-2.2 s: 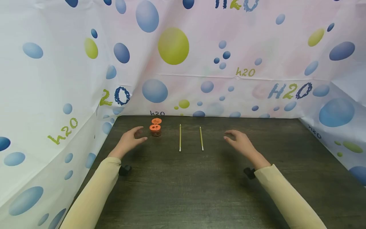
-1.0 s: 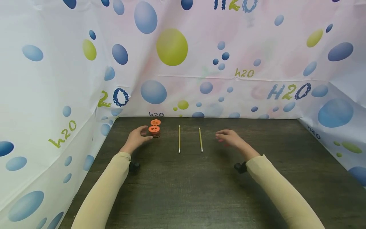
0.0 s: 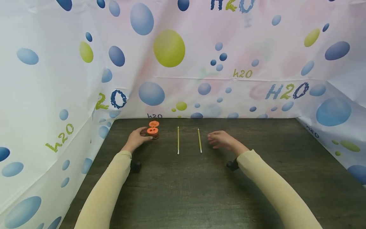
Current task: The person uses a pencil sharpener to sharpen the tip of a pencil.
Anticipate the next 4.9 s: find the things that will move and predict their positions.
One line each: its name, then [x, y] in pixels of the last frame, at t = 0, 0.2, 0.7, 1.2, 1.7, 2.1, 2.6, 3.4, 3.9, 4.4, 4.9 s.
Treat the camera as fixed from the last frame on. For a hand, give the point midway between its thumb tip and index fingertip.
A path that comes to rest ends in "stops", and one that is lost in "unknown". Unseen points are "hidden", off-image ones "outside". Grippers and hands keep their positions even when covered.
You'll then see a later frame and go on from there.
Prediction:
right hand: [208, 136] [206, 136] [204, 138] [203, 138] [203, 139] stops

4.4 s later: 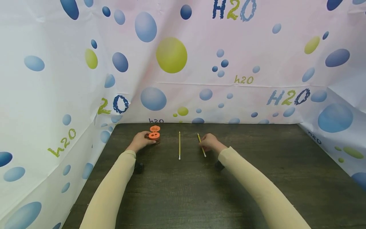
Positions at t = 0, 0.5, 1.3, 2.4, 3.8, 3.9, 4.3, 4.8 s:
yellow pencil: [202, 145] [202, 144] [203, 144] [205, 142] [213, 140] [214, 140] [218, 141] [223, 141]
right hand: [199, 145] [201, 143] [202, 143] [205, 141] [213, 140] [214, 140] [217, 139] [221, 138]

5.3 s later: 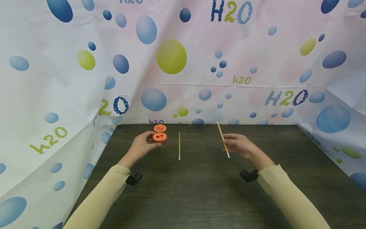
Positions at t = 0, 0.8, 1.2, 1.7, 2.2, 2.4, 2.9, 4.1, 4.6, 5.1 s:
orange pencil sharpener with flip lid: [160, 137] [160, 139] [161, 139] [164, 139] [170, 140] [173, 141] [179, 141] [181, 144] [181, 147] [183, 151]
yellow pencil: [223, 140] [224, 141] [225, 141] [223, 142] [217, 143] [213, 143] [205, 140] [197, 139] [195, 142] [197, 147]
left hand: [158, 139] [158, 141] [160, 143] [163, 142] [167, 142] [170, 142] [176, 142] [177, 144] [178, 143] [180, 148]
right hand: [222, 138] [222, 139] [223, 140] [222, 141] [216, 143] [212, 144] [206, 142] [200, 140] [199, 142] [199, 148]

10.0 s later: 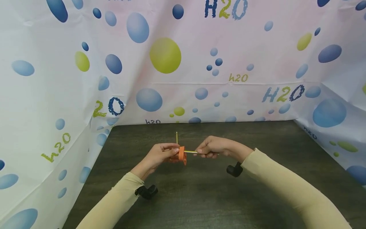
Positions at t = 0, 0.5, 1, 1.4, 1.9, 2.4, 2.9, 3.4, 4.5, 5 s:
right hand: [196, 154] [194, 150] [197, 150] [195, 154] [196, 149] [199, 150] [195, 155] [196, 144] unknown

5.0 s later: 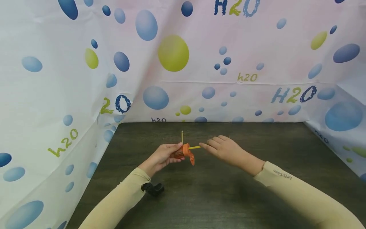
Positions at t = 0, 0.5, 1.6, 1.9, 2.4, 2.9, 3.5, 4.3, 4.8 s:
yellow pencil: [198, 147] [200, 147] [197, 147] [198, 149] [201, 154] [200, 147] [201, 151] stops
right hand: [202, 147] [206, 147] [203, 147] [204, 146] [204, 156] [204, 147] [205, 153] [204, 147] [206, 150]

